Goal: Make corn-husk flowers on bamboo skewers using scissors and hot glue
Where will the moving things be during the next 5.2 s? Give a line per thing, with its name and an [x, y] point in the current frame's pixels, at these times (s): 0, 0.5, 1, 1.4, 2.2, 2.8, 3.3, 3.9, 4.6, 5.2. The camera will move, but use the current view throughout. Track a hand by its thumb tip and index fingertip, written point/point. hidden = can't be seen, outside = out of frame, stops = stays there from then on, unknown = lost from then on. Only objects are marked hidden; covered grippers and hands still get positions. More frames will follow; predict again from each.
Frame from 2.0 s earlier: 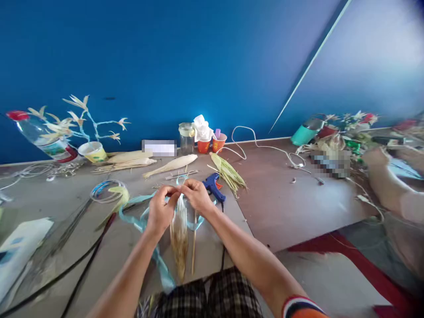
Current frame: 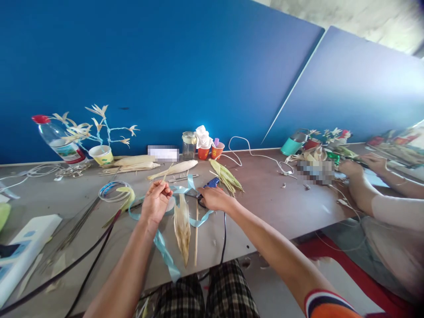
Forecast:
thin corn-husk strip: [165, 178] [167, 177] [168, 177] [169, 178] [170, 182] [172, 180] [174, 182] [175, 185] [178, 188] [185, 189]
black-handled scissors: [200, 200] [203, 202] [208, 193] [202, 197] [186, 194] [186, 192] [190, 184] [192, 195] [192, 192] [193, 190]
left hand: [166, 184]/[162, 185] [167, 183]/[163, 185] [168, 182]/[165, 185] [167, 183]/[164, 185] [170, 185]/[169, 185] [171, 186]/[171, 185] [171, 185]/[170, 186] [175, 187]/[175, 187] [178, 189]/[180, 189] [183, 191]/[185, 193]
right hand: [204, 202]/[199, 194] [214, 206]/[204, 196] [216, 201]/[211, 189] [200, 200]/[193, 189] [184, 200]/[178, 189] [182, 199]/[177, 189] [191, 192]/[189, 180] [190, 200]/[192, 191] [191, 197]/[188, 186] [188, 186]/[187, 192]

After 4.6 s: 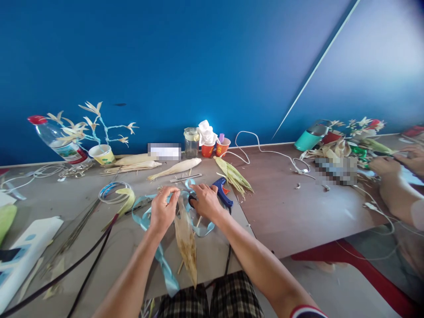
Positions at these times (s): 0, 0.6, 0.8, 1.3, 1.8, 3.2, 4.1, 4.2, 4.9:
thin corn-husk strip: [178, 191] [185, 192] [186, 194] [186, 191] [184, 195] [190, 188] [204, 179] stops
left hand: [177, 192]/[180, 192] [183, 195]/[185, 196] [184, 197]/[187, 198] [182, 192]/[181, 191] [182, 192]/[181, 193] [173, 190]/[173, 191] [162, 188]/[162, 182] [159, 187]/[159, 181] [166, 189]/[167, 188]
right hand: [192, 199]/[190, 188] [188, 190]/[188, 196] [185, 197]/[189, 200] [188, 190]/[191, 193] [188, 194]/[188, 198] [192, 189]/[191, 190] [206, 179]/[205, 180] stops

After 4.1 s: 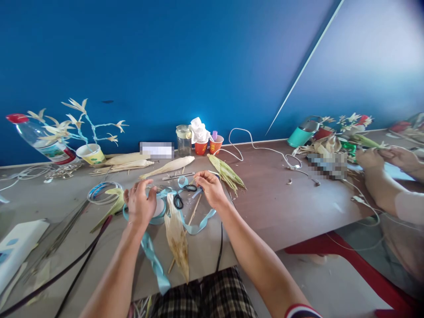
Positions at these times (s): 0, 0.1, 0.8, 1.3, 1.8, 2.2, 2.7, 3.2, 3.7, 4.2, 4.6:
left hand: [153, 187]/[153, 182] [149, 186]/[149, 180] [157, 188]/[158, 187] [162, 189]/[164, 193] [172, 194]/[173, 199] [148, 185]/[147, 181] [144, 189]/[147, 191] [127, 182]/[118, 175] [158, 194]/[151, 191] [175, 199]/[178, 195] [183, 203]/[185, 198]
right hand: [196, 178]/[195, 178] [197, 177]/[196, 178] [199, 176]/[198, 177] [200, 176]/[199, 177] [205, 172]/[204, 173] [201, 175]/[201, 175] [200, 177]/[199, 177] [199, 177]/[198, 177] [199, 177]/[198, 178] stops

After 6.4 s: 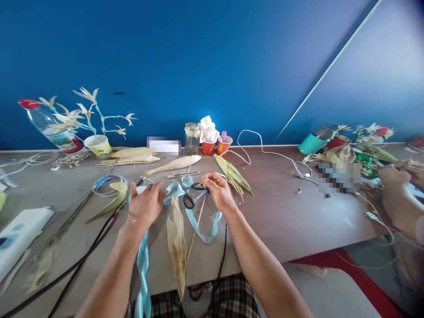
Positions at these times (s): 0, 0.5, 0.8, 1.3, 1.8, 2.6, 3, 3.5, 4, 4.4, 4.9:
brown-spotted dried corn husk: [177, 246] [179, 257] [177, 259] [175, 262] stops
light blue ribbon spool: [142, 190] [141, 196] [141, 196] [141, 196] [145, 193] [162, 185] [162, 189] [160, 193] [160, 193] [164, 194] [176, 196]
left hand: [164, 191]/[163, 185] [182, 206]/[188, 205] [190, 205]/[196, 203] [148, 178]/[147, 176] [145, 183]/[144, 177] [171, 187]/[160, 171] [169, 190]/[161, 176] [188, 204]/[192, 196] [194, 220]/[197, 226] [163, 186]/[160, 178] [166, 192]/[166, 185]

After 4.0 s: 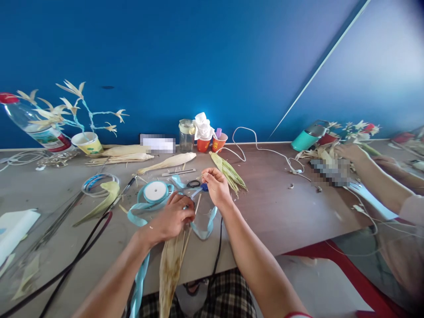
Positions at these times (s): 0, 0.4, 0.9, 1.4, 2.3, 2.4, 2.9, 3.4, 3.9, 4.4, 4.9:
thin corn-husk strip: [202, 175] [199, 176] [199, 178] [199, 177] [197, 177] [197, 177] [213, 169] [211, 171] [209, 172] [207, 174] [186, 272]
brown-spotted dried corn husk: [171, 262] [171, 262] [171, 262] [171, 262] [171, 262] [171, 262] [171, 262] [171, 262] [171, 262] [171, 262] [165, 276]
light blue ribbon spool: [156, 193] [158, 192] [170, 195] [170, 196] [170, 196] [170, 195] [142, 178] [121, 170] [140, 173] [173, 189] [177, 186]
left hand: [189, 218]/[192, 223] [157, 185]/[154, 176] [161, 191]/[161, 184] [138, 189]/[142, 185] [163, 200]/[160, 187] [169, 206]/[166, 184] [151, 185]/[140, 169] [138, 176]/[111, 160] [156, 180]/[132, 163] [167, 206]/[173, 187] [151, 182]/[154, 179]
right hand: [204, 174]/[203, 174] [203, 175]/[202, 175] [201, 176]/[199, 176] [202, 176]/[200, 176] [199, 177]/[198, 177] [199, 177]/[198, 177] [219, 168]/[219, 167] [214, 169]/[215, 169] [212, 170]/[213, 170] [211, 171]/[211, 171] [184, 273]/[188, 271]

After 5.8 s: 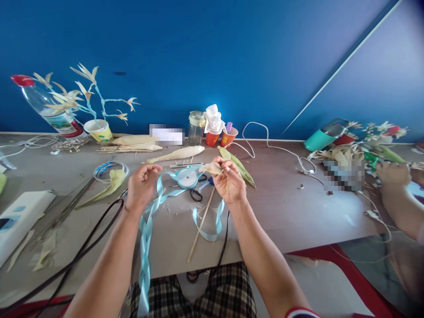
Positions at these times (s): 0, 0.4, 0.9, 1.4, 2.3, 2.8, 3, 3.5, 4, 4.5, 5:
thin corn-husk strip: [224, 170] [217, 171] [198, 182] [202, 179] [202, 178] [201, 180] [194, 188] [199, 187] [221, 168] [238, 185] hidden
brown-spotted dried corn husk: [209, 169] [204, 173] [193, 202] [192, 202] [192, 204] [196, 208] [189, 216] [174, 220] stops
light blue ribbon spool: [187, 178] [187, 178] [187, 178] [187, 178] [187, 178] [187, 178] [187, 178] [182, 179] [181, 179] [178, 182] [176, 183]
pale green corn husk: [112, 185] [112, 185] [112, 185] [112, 185] [149, 164] [132, 180] stops
left hand: [157, 170]/[161, 169] [143, 167]/[143, 166] [152, 175]/[155, 170] [140, 175]/[129, 166] [149, 175]/[151, 159] [168, 177]/[171, 167] [173, 178]/[176, 169] [172, 176]/[173, 174] [174, 178]/[171, 186] [175, 178]/[175, 182] [175, 178]/[176, 183]
right hand: [224, 168]/[223, 169] [222, 169]/[220, 170] [198, 183]/[197, 184] [205, 176]/[206, 178] [205, 175]/[205, 176] [199, 181]/[196, 183] [189, 191]/[185, 193] [192, 186]/[190, 188] [215, 169]/[213, 170] [237, 188]/[235, 188] unknown

